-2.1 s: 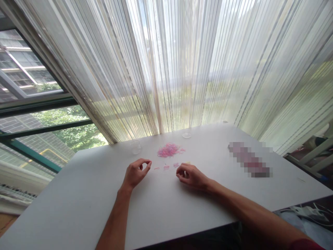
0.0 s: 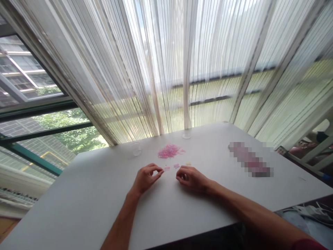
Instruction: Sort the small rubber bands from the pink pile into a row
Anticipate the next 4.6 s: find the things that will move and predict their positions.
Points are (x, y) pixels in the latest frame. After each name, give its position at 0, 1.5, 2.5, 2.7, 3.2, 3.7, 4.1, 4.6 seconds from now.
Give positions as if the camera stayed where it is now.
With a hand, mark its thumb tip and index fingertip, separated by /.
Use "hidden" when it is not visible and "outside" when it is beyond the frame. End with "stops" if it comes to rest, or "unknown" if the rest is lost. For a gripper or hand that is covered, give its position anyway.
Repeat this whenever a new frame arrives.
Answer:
small pink rubber band: (163, 171) (159, 169) stops
left hand: (163, 172)/(163, 172) (157, 172)/(160, 169) (157, 168)/(160, 168) (155, 167)/(158, 166) (156, 171)/(158, 173) (157, 168)/(157, 170) (158, 170)/(160, 170) (155, 167)/(158, 166)
right hand: (179, 178)/(178, 180) (179, 178)/(178, 180) (189, 156)/(189, 158) (191, 151)/(191, 154) stops

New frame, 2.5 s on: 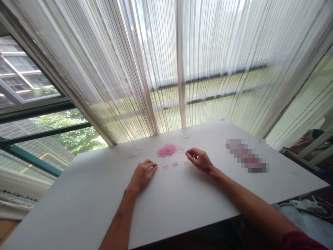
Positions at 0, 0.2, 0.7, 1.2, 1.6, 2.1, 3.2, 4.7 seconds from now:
left hand: (156, 167)/(158, 167) (153, 166)/(156, 164) (155, 170)/(156, 172) (155, 167)/(156, 169) (156, 168)/(159, 168) (154, 166)/(157, 165) (169, 149)/(171, 150) (174, 150)/(175, 150)

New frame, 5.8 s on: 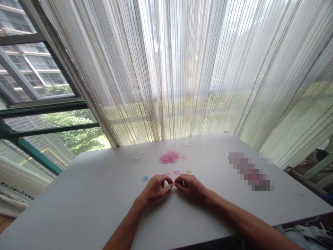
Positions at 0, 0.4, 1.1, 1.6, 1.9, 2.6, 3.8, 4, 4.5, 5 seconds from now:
small pink rubber band: (174, 184) (173, 183) (174, 184) (173, 183) (159, 172) (166, 180) (164, 175) (158, 173) (156, 175) (156, 175)
left hand: (172, 186)/(173, 186) (170, 186)/(172, 185) (172, 185)/(173, 186) (171, 185)/(173, 185) (159, 174)/(159, 173) (165, 180)/(165, 179) (163, 176)/(164, 176) (158, 174)/(159, 173) (153, 175)/(153, 176) (156, 176)/(155, 173)

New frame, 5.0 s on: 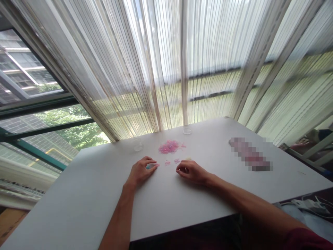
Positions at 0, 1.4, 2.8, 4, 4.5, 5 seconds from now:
small turquoise rubber band: hidden hidden hidden (171, 142) (172, 142) (180, 155)
left hand: (156, 166)/(156, 163) (158, 164)/(160, 163) (171, 146)/(174, 144) (170, 142)/(171, 142) (172, 142)/(172, 142) (181, 155)/(179, 154)
right hand: (178, 172)/(177, 174) (178, 171)/(178, 174) (193, 145)/(191, 146) (193, 146)/(191, 148) (192, 145)/(191, 147) (182, 157)/(180, 156)

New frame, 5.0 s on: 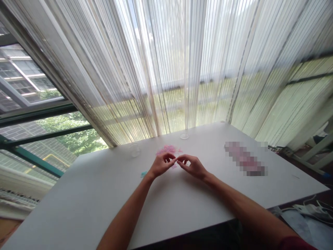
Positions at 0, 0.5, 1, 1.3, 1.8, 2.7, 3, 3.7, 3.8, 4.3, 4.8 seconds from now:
small turquoise rubber band: (176, 160) (173, 157) (171, 157) (171, 155) (173, 168) (171, 178) (171, 179) (171, 179) (170, 178) (158, 174) (142, 175)
left hand: (177, 160)/(176, 160) (173, 157)/(174, 154) (170, 157)/(171, 157) (170, 156)/(170, 156) (171, 170)/(172, 164) (168, 181)/(170, 181) (169, 184)/(170, 183) (169, 180)/(170, 180) (168, 179)/(169, 180) (157, 175)/(157, 175) (142, 176)/(141, 176)
right hand: (178, 162)/(176, 161) (182, 157)/(180, 157) (183, 155)/(182, 155) (183, 156)/(181, 156) (177, 168)/(176, 169) (174, 179)/(173, 180) stops

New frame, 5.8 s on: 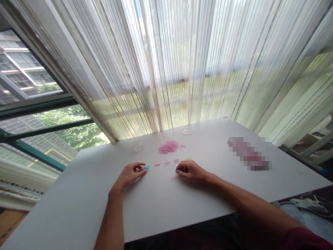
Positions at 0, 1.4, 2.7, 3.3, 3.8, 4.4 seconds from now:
left hand: (147, 171)/(146, 167) (151, 167)/(150, 165) (165, 149)/(166, 148) (167, 147)/(168, 148) (166, 144)/(167, 145) (167, 145)/(167, 145)
right hand: (178, 173)/(177, 175) (178, 172)/(177, 174) (184, 152)/(184, 155) (186, 147)/(185, 149) stops

